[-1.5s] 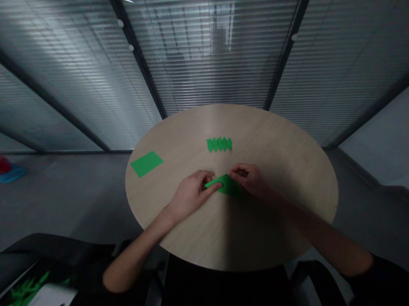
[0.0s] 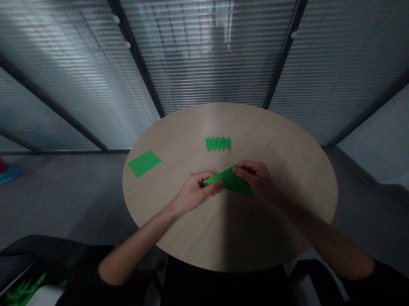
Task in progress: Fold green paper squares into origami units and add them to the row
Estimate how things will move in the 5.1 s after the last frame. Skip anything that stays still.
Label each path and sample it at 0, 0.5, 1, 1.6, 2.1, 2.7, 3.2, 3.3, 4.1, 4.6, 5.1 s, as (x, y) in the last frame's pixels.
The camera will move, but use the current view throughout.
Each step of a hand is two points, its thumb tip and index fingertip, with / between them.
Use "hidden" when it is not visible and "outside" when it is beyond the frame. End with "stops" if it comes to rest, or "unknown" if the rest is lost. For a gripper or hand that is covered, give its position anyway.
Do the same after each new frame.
left hand: (223, 182)/(219, 191) (223, 182)/(213, 194) (221, 180)/(212, 192) (219, 178)/(212, 189) (212, 170)/(207, 191) (229, 186)/(222, 199) (221, 176)/(217, 196) (221, 176)/(215, 197) (214, 171)/(214, 175) (224, 183)/(224, 175) (225, 192)/(223, 181)

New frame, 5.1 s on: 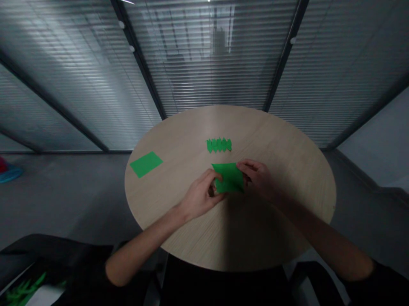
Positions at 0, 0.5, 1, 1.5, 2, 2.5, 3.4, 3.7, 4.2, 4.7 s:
left hand: (225, 193)/(223, 183) (217, 182)/(218, 179) (218, 184)/(216, 179) (218, 182)/(218, 178) (219, 181)/(218, 179) (219, 181)/(215, 181) (222, 182)/(222, 184) (225, 183)/(222, 177) (225, 182)/(221, 179) (223, 187)/(220, 182)
right hand: (236, 165)/(236, 170) (241, 170)/(233, 171) (237, 182)/(232, 179) (238, 176)/(236, 175) (233, 179)/(239, 172) (232, 181)/(235, 178) (230, 180)/(233, 184) (228, 180)/(229, 183) (227, 182)/(226, 181) (227, 185)/(225, 184)

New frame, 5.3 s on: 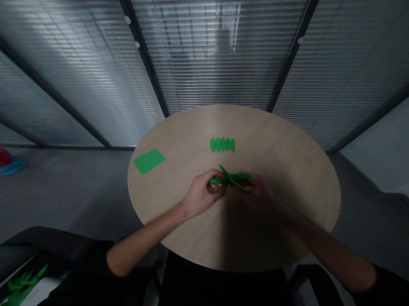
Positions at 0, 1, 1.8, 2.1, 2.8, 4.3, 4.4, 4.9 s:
left hand: (224, 187)/(224, 184) (228, 184)/(214, 174) (226, 177)/(223, 182) (227, 177)/(224, 180) (226, 175)/(225, 181) (229, 182)/(228, 180) (230, 181)/(228, 180) (228, 180)/(227, 184)
right hand: (233, 188)/(233, 189) (229, 183)/(231, 181) (235, 174)/(234, 182) (233, 176)/(233, 185) (234, 174)/(233, 185) (233, 178)/(233, 187) stops

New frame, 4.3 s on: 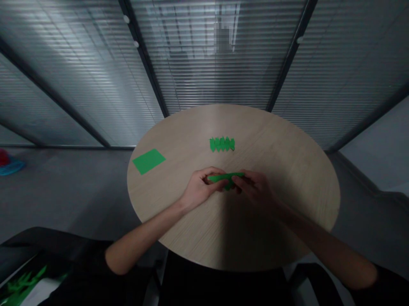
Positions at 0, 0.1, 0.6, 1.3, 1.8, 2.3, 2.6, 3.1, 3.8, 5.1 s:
left hand: (229, 182)/(227, 179) (229, 181)/(228, 180) (228, 179)/(227, 183) (230, 181)/(228, 186) (229, 178)/(225, 184) (225, 175)/(222, 180) (224, 174)/(221, 180) (230, 178)/(224, 183) (226, 174)/(224, 186) (228, 180)/(221, 190)
right hand: (233, 178)/(233, 187) (232, 179)/(233, 188) (232, 177)/(233, 190) (233, 174)/(236, 191) (224, 185)/(229, 195) (223, 186)/(225, 193) (223, 187)/(228, 196) (224, 184)/(228, 194) (228, 182)/(231, 190) (226, 184)/(231, 192)

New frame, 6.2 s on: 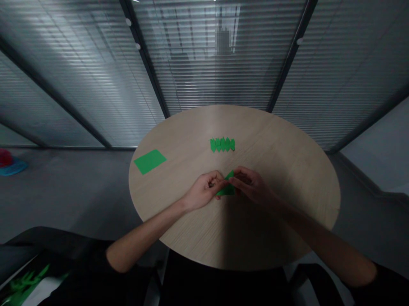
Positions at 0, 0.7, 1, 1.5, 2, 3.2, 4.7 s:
right hand: (229, 179)/(232, 182) (224, 192)/(225, 194) (228, 180)/(230, 189) (229, 184)/(234, 189) (235, 176)/(240, 182) (225, 186)/(228, 194) (228, 178)/(233, 190)

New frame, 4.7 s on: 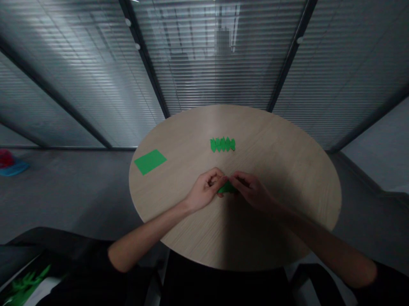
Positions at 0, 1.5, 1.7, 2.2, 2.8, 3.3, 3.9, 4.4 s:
folded green paper: (227, 186) (232, 179) (230, 177) (230, 177) (230, 177) (230, 179) (229, 178) (227, 177)
left hand: (229, 177)/(225, 184) (228, 179)/(224, 175) (225, 176)/(222, 174) (224, 179)/(224, 173) (226, 187)/(231, 179) (220, 178)/(227, 175) (225, 185)/(229, 173) (226, 187)/(231, 174)
right hand: (229, 178)/(234, 190) (233, 176)/(236, 183) (233, 175)/(235, 181) (232, 177)/(233, 179) (232, 177)/(233, 179) (230, 180)/(232, 182) stops

